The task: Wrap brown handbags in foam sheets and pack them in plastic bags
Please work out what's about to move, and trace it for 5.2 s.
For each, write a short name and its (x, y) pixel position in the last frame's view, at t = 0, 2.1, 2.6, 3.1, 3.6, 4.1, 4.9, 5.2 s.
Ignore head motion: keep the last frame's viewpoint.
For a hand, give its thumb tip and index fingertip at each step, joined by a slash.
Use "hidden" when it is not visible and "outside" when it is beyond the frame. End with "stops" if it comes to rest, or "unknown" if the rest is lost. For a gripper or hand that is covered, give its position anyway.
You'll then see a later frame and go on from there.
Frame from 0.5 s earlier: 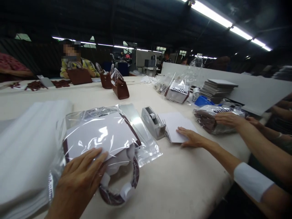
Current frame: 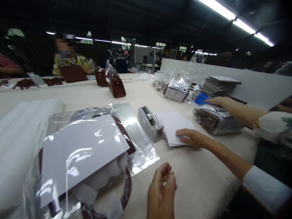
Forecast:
white cardboard sheet: (82, 153) (82, 153) (68, 147) (71, 139) (70, 134) hidden hidden hidden
white cardboard sheet with tan back: (177, 127) hidden hidden hidden (94, 173) (88, 167) (76, 176) outside
foam-wrapped brown handbag: (89, 167) (89, 167) (81, 158) (82, 153) (82, 147) (74, 144) (70, 151) (77, 142)
clear plastic bag with logo: (82, 158) (82, 158) (81, 162) (80, 158) (82, 152) (73, 149) (81, 152) (77, 146)

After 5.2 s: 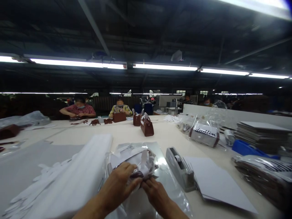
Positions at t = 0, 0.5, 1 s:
white cardboard sheet with tan back: (144, 201) outside hidden
foam-wrapped brown handbag: (133, 165) (131, 180) outside
clear plastic bag with logo: (132, 169) (132, 190) outside
left hand: (140, 176)/(139, 173) (131, 142)/(121, 151) (143, 201)/(144, 197)
right hand: (146, 186)/(141, 185) (162, 162)/(152, 161) outside

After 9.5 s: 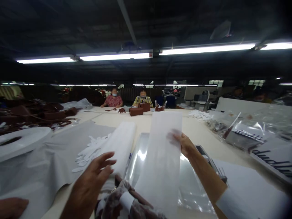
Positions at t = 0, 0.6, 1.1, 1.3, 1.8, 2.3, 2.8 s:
brown handbag with wrapped handles: (130, 208) (130, 208) (130, 208) (130, 208) outside (139, 209) outside
white foam sheet: (162, 158) (145, 159) (142, 160) (159, 176) (160, 193) (159, 181) (166, 201)
left hand: (122, 155)/(119, 145) (141, 143)/(136, 135) (140, 148)/(133, 137) (96, 218)/(99, 210) outside/(132, 192) (142, 207)/(132, 184) (140, 209)/(136, 190)
right hand: (173, 134)/(172, 131) (139, 152)/(137, 152) (144, 150)/(144, 136) (163, 164)/(158, 162) (159, 186)/(153, 188) (162, 207)/(163, 174) outside/(162, 214)

